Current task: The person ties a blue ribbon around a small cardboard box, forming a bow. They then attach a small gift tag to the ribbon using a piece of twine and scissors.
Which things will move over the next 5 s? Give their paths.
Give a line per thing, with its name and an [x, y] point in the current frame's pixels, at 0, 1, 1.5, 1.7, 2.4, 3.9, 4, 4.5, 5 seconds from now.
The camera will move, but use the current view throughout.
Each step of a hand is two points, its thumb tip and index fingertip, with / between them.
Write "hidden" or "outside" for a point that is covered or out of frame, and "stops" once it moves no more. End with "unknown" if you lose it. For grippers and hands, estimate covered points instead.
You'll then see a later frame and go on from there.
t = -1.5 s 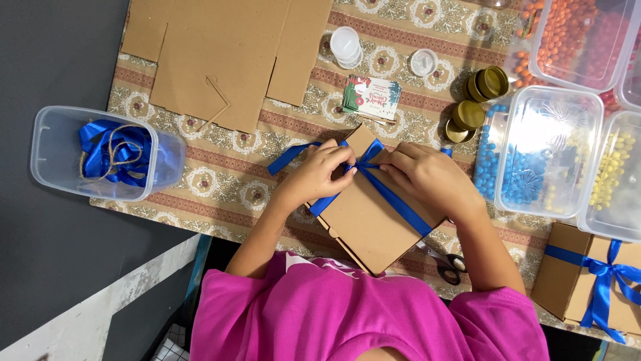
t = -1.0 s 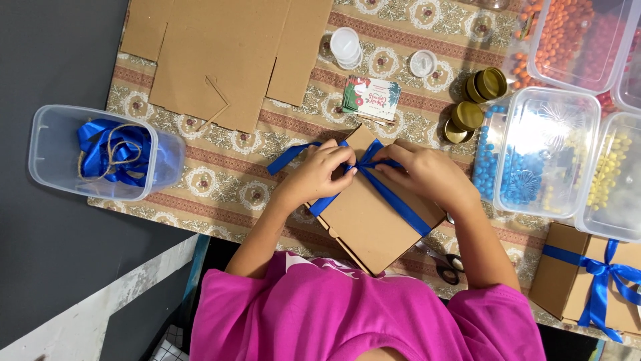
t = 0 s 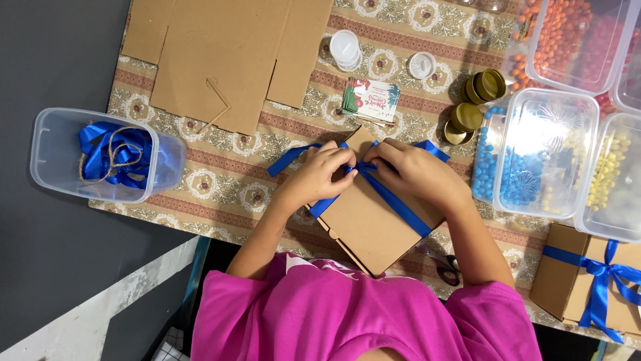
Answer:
blue satin ribbon: [362, 166] [360, 166] [359, 169] [359, 170] [349, 175] [357, 172] stops
left hand: [350, 174]/[347, 169] [349, 171]/[349, 167] [349, 173]/[351, 166] [350, 178]/[352, 167] [357, 185]/[355, 160] [353, 178]/[355, 165] [351, 176]/[354, 169] [348, 169]/[354, 164] [349, 167]/[350, 165]
right hand: [380, 169]/[376, 160] [378, 179]/[380, 172] [365, 197]/[364, 188] [360, 202]/[356, 193] [360, 177]/[363, 174] [373, 163]/[372, 159] [372, 163]/[374, 160] [370, 164]/[379, 165] [370, 168]/[376, 168]

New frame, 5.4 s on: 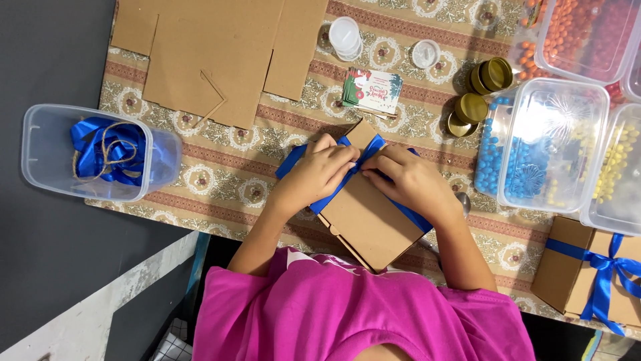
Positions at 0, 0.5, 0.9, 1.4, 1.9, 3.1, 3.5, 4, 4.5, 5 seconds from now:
left hand: [350, 163]/[357, 158] [346, 161]/[349, 157] [344, 162]/[355, 156] [349, 169]/[356, 164] [350, 170]/[353, 164] [351, 169]/[362, 157] [349, 170]/[360, 159] [350, 164]/[357, 157] [353, 164]/[351, 162] [354, 163]/[345, 163]
right hand: [371, 174]/[375, 170] [363, 179]/[371, 173] [354, 171]/[367, 166] [366, 176]/[370, 168] [369, 177]/[371, 169] [359, 174]/[369, 164] [365, 172]/[372, 164] [371, 172]/[370, 163] [372, 166]/[376, 154] [369, 169]/[370, 162]

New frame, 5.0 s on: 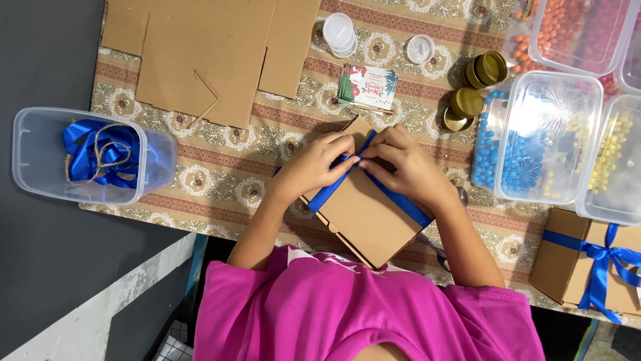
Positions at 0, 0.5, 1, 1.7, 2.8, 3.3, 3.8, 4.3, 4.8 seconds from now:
left hand: [351, 159]/[341, 160] [348, 158]/[340, 158] [348, 159]/[343, 159] [341, 162]/[342, 154] [358, 147]/[360, 138] [340, 146]/[355, 136] [332, 180]/[341, 156] [289, 228]/[304, 208] [354, 150]/[359, 136]
right hand: [366, 165]/[366, 158] [367, 161]/[369, 149] [363, 162]/[368, 159] [374, 173]/[381, 170] [377, 168]/[381, 159] [365, 164]/[369, 155] [367, 160]/[373, 151] stops

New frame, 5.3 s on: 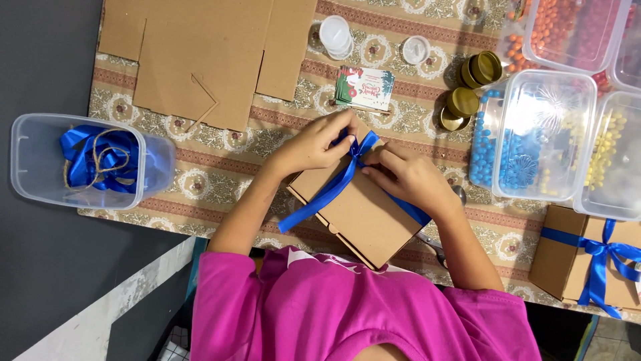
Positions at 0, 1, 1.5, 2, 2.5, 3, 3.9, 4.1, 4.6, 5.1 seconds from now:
left hand: [352, 141]/[351, 137] [345, 156]/[346, 143] [338, 151]/[340, 147] [343, 156]/[353, 140] [332, 156]/[340, 143] [333, 161]/[337, 154] [324, 219]/[318, 219] [303, 208]/[305, 205] [343, 159]/[343, 137] [354, 135]/[366, 125]
right hand: [370, 172]/[374, 165] [367, 156]/[366, 152] [363, 158]/[363, 152] [361, 161]/[363, 155] [361, 159]/[362, 152] [362, 163]/[372, 152] [362, 164]/[370, 150] [361, 165]/[368, 149] [370, 174]/[362, 137] [369, 182]/[369, 154]

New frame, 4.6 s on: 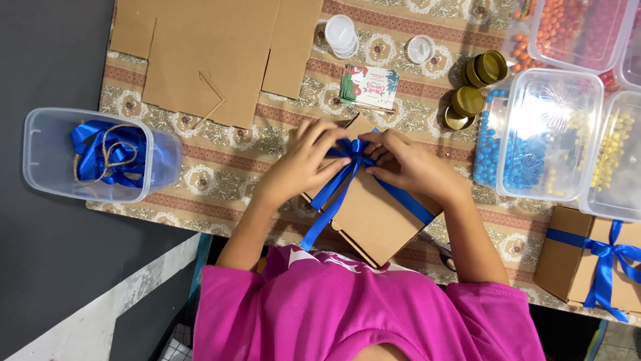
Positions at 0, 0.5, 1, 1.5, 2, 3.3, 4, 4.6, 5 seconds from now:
left hand: [348, 158]/[348, 136] [358, 135]/[371, 125] [357, 139]/[374, 133] [363, 136]/[376, 126] [358, 132]/[375, 123] [359, 128]/[375, 116] [353, 126]/[379, 114] [356, 125]/[375, 101] [332, 134]/[343, 115]
right hand: [374, 174]/[366, 137] [373, 181]/[373, 153] [373, 182]/[377, 163] [372, 180]/[375, 166] [371, 183]/[379, 168] [378, 189]/[365, 179] [381, 204]/[365, 189] [383, 192]/[373, 179] [376, 138]/[367, 119]

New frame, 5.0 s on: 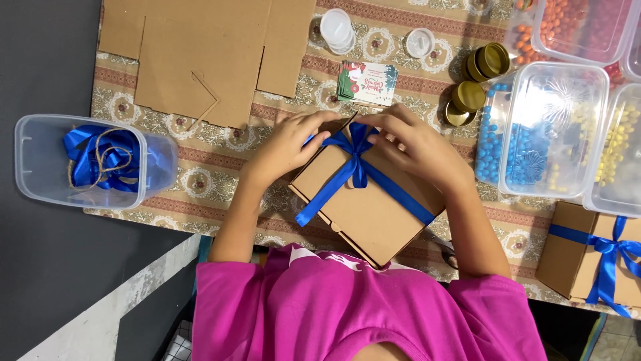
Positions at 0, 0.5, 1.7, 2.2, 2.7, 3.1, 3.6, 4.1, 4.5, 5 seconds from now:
left hand: [328, 135]/[339, 115] [331, 161]/[325, 139] [350, 132]/[351, 116] [357, 129]/[359, 120] [360, 129]/[360, 128] [357, 126]/[367, 107] [354, 129]/[350, 122] [339, 133]/[341, 124] [312, 146]/[316, 142] [298, 157]/[305, 158]
right hand: [372, 140]/[363, 120] [368, 138]/[364, 114] [377, 188]/[372, 178] [373, 190]/[374, 185] [367, 189]/[371, 184] [367, 193]/[369, 184] [370, 192]/[371, 180] [378, 188]/[377, 176] [408, 189]/[415, 179] [420, 214]/[439, 175]

